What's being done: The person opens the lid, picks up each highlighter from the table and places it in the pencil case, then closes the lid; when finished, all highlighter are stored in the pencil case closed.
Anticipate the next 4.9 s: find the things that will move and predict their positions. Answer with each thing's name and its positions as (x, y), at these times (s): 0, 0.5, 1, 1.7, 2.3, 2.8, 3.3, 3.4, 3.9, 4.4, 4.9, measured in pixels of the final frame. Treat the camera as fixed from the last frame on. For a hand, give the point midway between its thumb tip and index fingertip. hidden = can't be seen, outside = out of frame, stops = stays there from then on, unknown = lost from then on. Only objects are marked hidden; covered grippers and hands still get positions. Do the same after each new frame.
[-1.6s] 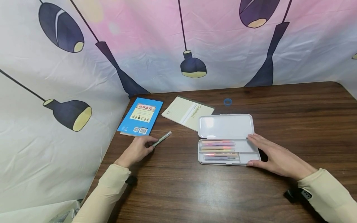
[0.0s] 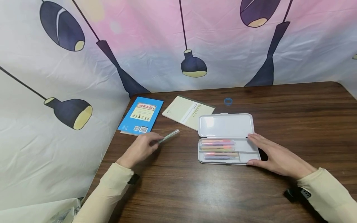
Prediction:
pale green highlighter: (168, 136) (182, 137) (199, 140) (218, 154) (220, 158) (219, 159) stops
left hand: (157, 142) (169, 143) (187, 144) (206, 154) (209, 158) (210, 158) (209, 158) (209, 158) (207, 147) (197, 123) (197, 118)
right hand: (244, 149) (244, 149) (244, 149) (244, 149) (244, 149) (243, 149) (244, 149) (244, 149) (244, 148) (246, 128) (243, 115)

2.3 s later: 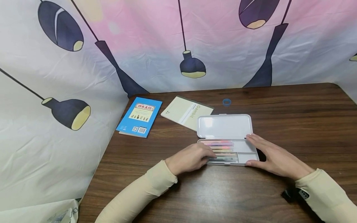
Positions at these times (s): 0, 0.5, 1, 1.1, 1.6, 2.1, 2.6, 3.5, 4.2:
white hinged pencil case: (226, 140) (226, 140) (226, 140) (226, 140) (226, 140) (226, 140) (226, 140) (227, 150) hidden
left hand: (208, 159) (208, 159) (208, 159) (208, 159) (206, 148) (196, 124) (196, 119) (199, 133) unknown
right hand: (242, 150) (242, 150) (242, 150) (242, 150) (243, 149) (244, 128) (241, 116) (245, 136) unknown

